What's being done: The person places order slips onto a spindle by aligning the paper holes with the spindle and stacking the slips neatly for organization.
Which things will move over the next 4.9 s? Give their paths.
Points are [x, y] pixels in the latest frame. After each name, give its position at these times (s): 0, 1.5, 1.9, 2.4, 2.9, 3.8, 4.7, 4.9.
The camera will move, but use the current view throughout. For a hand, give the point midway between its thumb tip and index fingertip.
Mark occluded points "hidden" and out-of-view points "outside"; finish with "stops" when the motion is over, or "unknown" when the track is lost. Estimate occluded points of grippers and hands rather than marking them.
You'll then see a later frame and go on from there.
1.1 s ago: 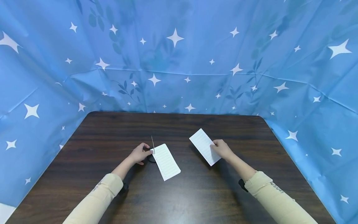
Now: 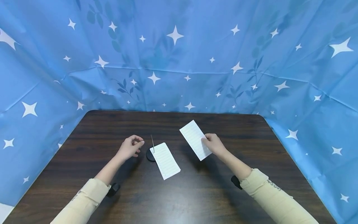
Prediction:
white lined order slip: [196, 140] [171, 134] [166, 138] [164, 139] [164, 139] [164, 141] [162, 145] [163, 147]
left hand: [145, 142] [148, 128] [152, 129] [153, 131] [153, 133] [154, 134] [153, 136] [153, 138]
right hand: [205, 140] [180, 135] [174, 138] [173, 139] [172, 139] [172, 141] [171, 147] [172, 150]

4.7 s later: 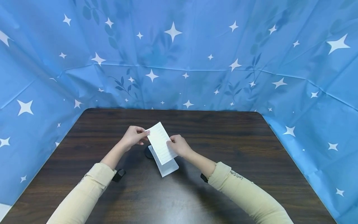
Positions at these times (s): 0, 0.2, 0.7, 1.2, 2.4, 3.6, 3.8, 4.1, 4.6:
white lined order slip: [161, 143] [162, 145] [162, 147] [163, 149] [163, 155] [164, 158] [164, 158] [164, 158] hidden
left hand: [151, 134] [152, 136] [151, 138] [151, 139] [152, 145] stops
right hand: [170, 145] [171, 147] [173, 150] [174, 151] [174, 158] [176, 161] stops

